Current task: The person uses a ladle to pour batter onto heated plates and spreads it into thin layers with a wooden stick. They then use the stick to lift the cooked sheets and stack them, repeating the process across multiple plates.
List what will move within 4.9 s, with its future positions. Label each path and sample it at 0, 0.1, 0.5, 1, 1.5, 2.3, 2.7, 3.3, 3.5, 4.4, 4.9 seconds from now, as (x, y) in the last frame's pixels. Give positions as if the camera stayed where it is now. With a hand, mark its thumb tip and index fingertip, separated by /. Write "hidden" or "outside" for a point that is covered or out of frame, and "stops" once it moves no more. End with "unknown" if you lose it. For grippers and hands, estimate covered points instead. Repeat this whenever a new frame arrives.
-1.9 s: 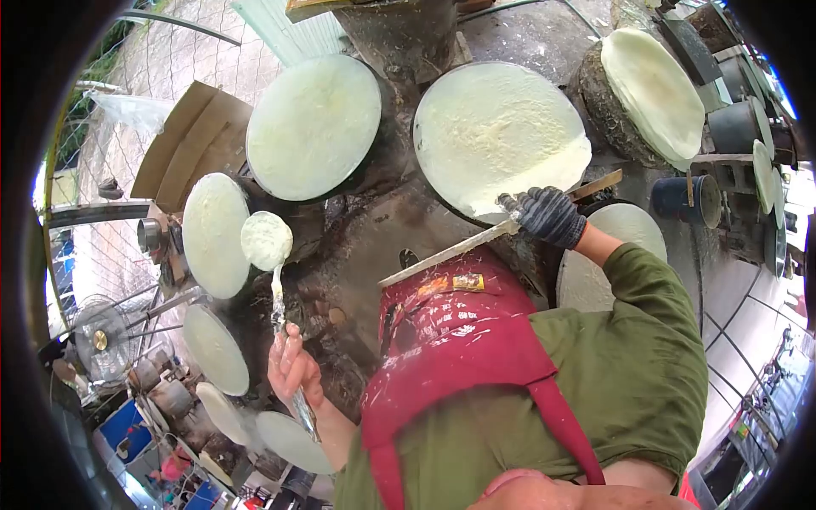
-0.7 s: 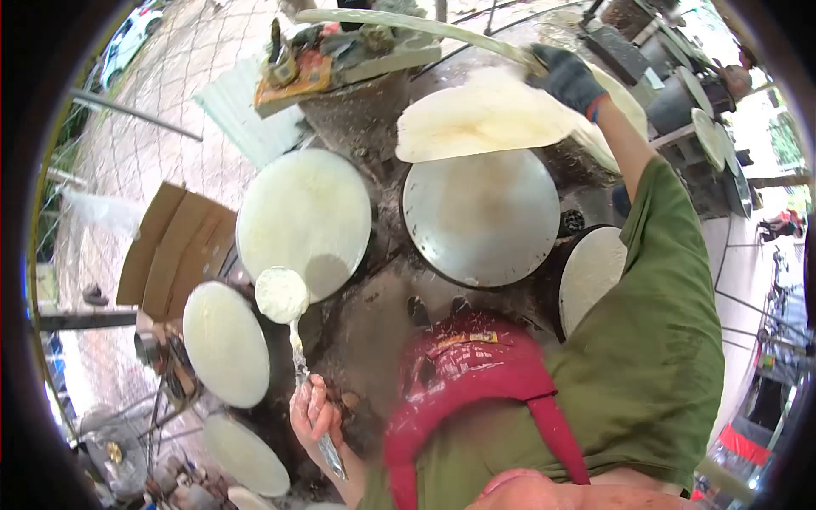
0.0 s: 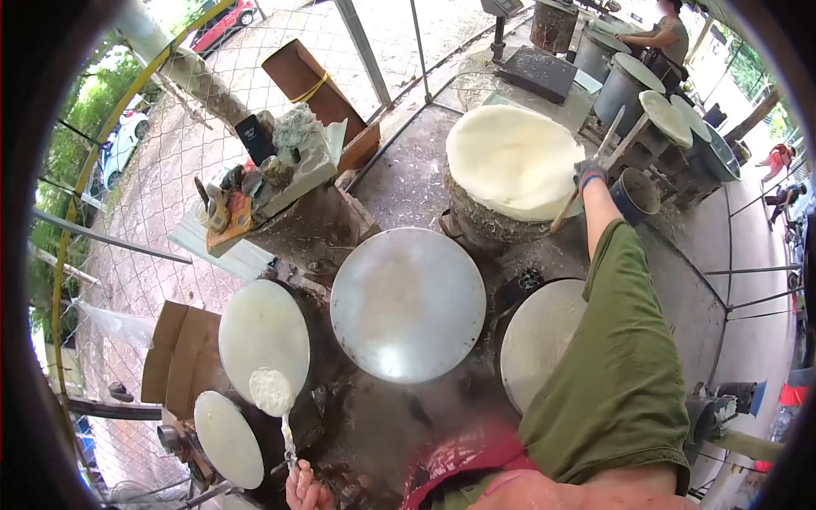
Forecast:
metal ladle: (287, 431) (294, 436) outside outside outside outside hidden outside (440, 479) (314, 284) (296, 326)
long flat wooden stick: (592, 166) (589, 169) (594, 195) outside outside outside outside (507, 457) (547, 397) (465, 317) (420, 307)
left hand: (285, 473)/(300, 467) (292, 478)/(308, 471) outside outside outside outside unknown
right hand: (575, 165)/(576, 166) (573, 166)/(575, 171) (554, 165)/(564, 154) outside outside outside outside (541, 479)/(537, 468) (556, 432)/(555, 419) (456, 348)/(459, 350) (442, 340)/(445, 339)

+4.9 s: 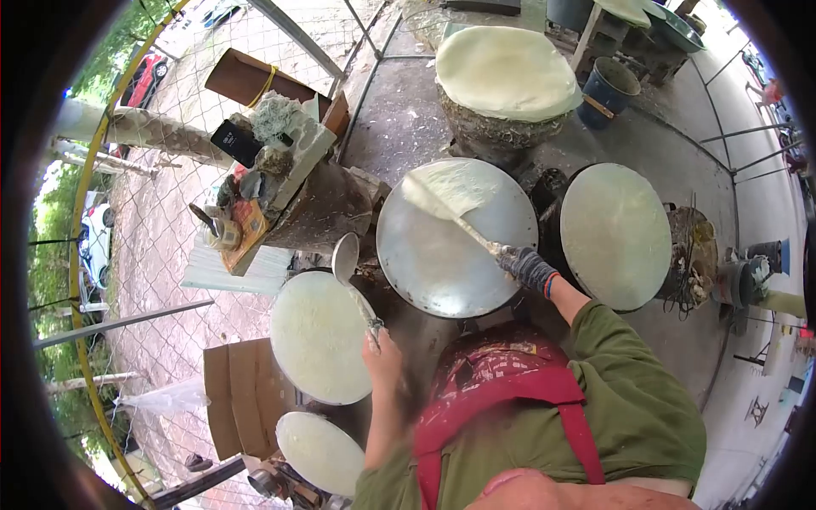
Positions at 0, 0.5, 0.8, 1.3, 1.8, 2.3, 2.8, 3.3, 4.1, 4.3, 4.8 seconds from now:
metal ladle: (361, 298) (374, 320) (382, 328) (388, 339) (386, 275) (453, 339) (343, 381) (381, 387) (432, 364) (429, 370) (450, 306)
long flat wooden stick: (473, 233) (490, 221) (474, 237) (480, 222) (469, 192) (523, 268) (465, 301) (504, 261) (523, 218) (502, 191) (550, 248)
left hand: (381, 331)/(384, 336) (403, 348)/(408, 352) (412, 352)/(417, 357) (414, 363)/(416, 366) (401, 304)/(394, 311) (451, 378)/(443, 378) (370, 412)/(373, 413) (415, 415)/(416, 417) (465, 395)/(466, 399) (464, 400)/(466, 403) (467, 322)/(470, 329)
right hand: (507, 257)/(508, 255) (513, 229)/(508, 219) (507, 242)/(503, 239) (510, 219)/(505, 215) (505, 204)/(505, 200) (546, 294)/(535, 292) (465, 317)/(471, 321) (518, 301)/(520, 294) (530, 229)/(537, 225) (499, 207)/(506, 193) (554, 264)/(549, 268)

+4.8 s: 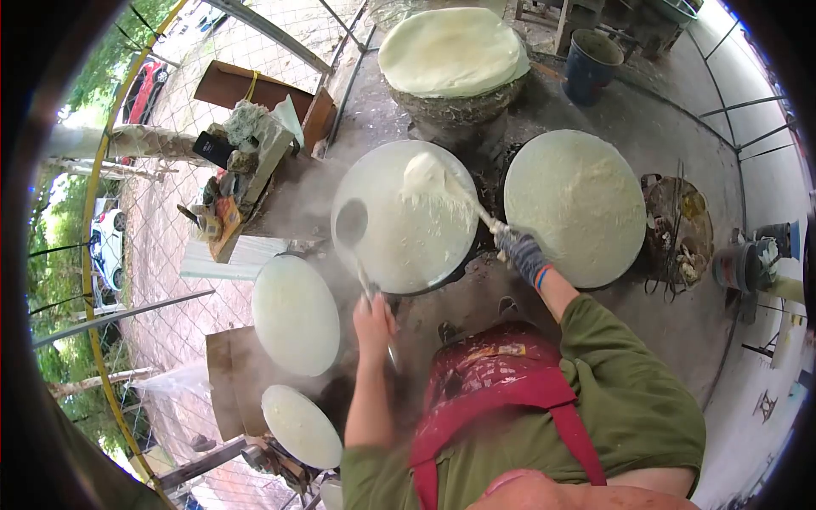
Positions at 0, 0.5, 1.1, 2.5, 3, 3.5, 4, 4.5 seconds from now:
metal ladle: (363, 278) (391, 229) (330, 264) outside outside outside outside outside
long flat wooden stick: (490, 221) (454, 269) (476, 250) (374, 489) outside outside outside outside
thin round cooked sheet: (348, 500) (348, 500) (348, 500) (348, 500) (363, 507) (359, 498) outside outside
left hand: (379, 293)/(385, 300) (396, 237)/(402, 246) (325, 297)/(340, 301) outside outside outside outside outside
right hand: (493, 237)/(490, 242) (465, 286)/(464, 287) (468, 272)/(470, 272) (375, 482)/(368, 475) outside outside outside outside

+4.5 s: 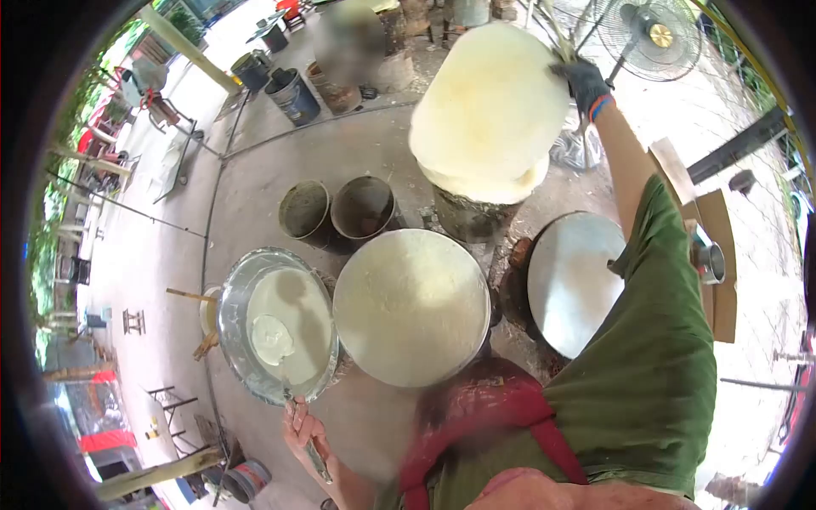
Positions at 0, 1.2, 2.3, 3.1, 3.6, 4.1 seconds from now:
metal ladle: (286, 382) (296, 340) (216, 414) (469, 428) (643, 314) (612, 240)
long flat wooden stick: (561, 46) (426, 370) (368, 447) (547, 434) (642, 342) (623, 321)
thin round cooked sheet: (491, 108) (482, 150) stops
left hand: (285, 410)/(296, 401) (291, 355)/(291, 356) (215, 420)/(222, 423) (447, 432)/(453, 443) (642, 322)/(636, 330) (610, 273)/(601, 265)
right hand: (550, 66)/(551, 63) (422, 412)/(431, 403) (384, 488)/(388, 475) (528, 465)/(535, 456) (626, 376)/(629, 370) (618, 344)/(616, 343)

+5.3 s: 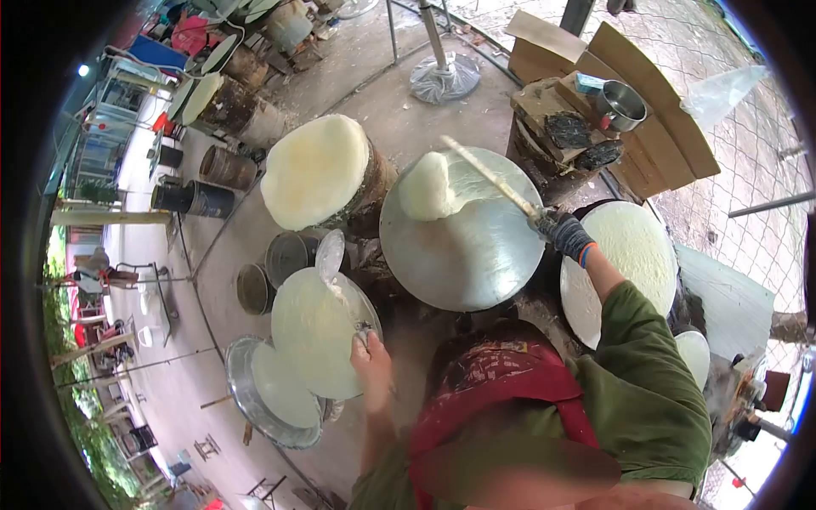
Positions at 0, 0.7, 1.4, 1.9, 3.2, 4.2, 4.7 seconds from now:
metal ladle: (348, 303) (363, 319) (391, 294) (357, 331) (389, 355) (420, 346) (453, 233)
long flat wooden stick: (515, 198) (492, 212) (484, 243) (433, 311) (515, 290) (556, 283) (533, 283)
left hand: (372, 335)/(375, 341) (382, 345)/(383, 351) (397, 330)/(389, 333) (370, 368)/(373, 366) (411, 384)/(415, 383) (439, 377)/(442, 378) (456, 242)/(457, 253)
right hand: (527, 224)/(532, 232) (519, 223)/(518, 219) (521, 249)/(523, 249) (437, 317)/(431, 314) (528, 311)/(534, 303) (558, 298)/(552, 300) (550, 309)/(545, 307)

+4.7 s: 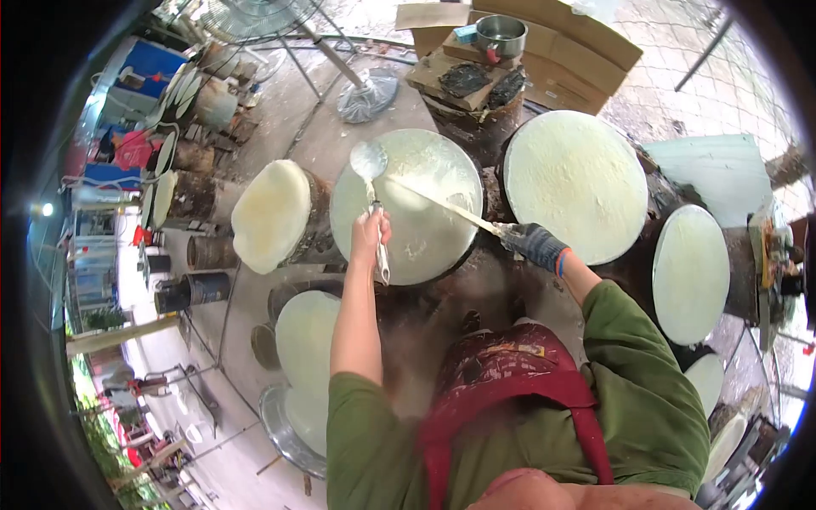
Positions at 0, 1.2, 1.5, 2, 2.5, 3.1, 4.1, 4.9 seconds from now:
metal ladle: (374, 204) (418, 259) (541, 249) (493, 311) (308, 461) (284, 479) (266, 461) (389, 387)
long flat wooden stick: (474, 219) (614, 292) (652, 295) (630, 144) (374, 186) (218, 188) (268, 266) (547, 301)
thin round cooked sheet: (575, 186) (575, 186) (575, 186) (569, 184) (504, 243) (318, 238) (262, 222) (270, 216)
left hand: (380, 211)/(386, 220) (384, 281)/(404, 285) (499, 284)/(529, 289) (470, 374)/(505, 366) (316, 480)/(325, 475) (294, 492)/(295, 486) (279, 481)/(274, 470) (388, 413)/(402, 415)
right hand: (502, 236)/(499, 238) (607, 342)/(615, 334) (649, 340)/(655, 329) (631, 185)/(635, 176) (482, 223)/(465, 187) (236, 211)/(230, 198) (272, 253)/(264, 249) (564, 362)/(573, 343)

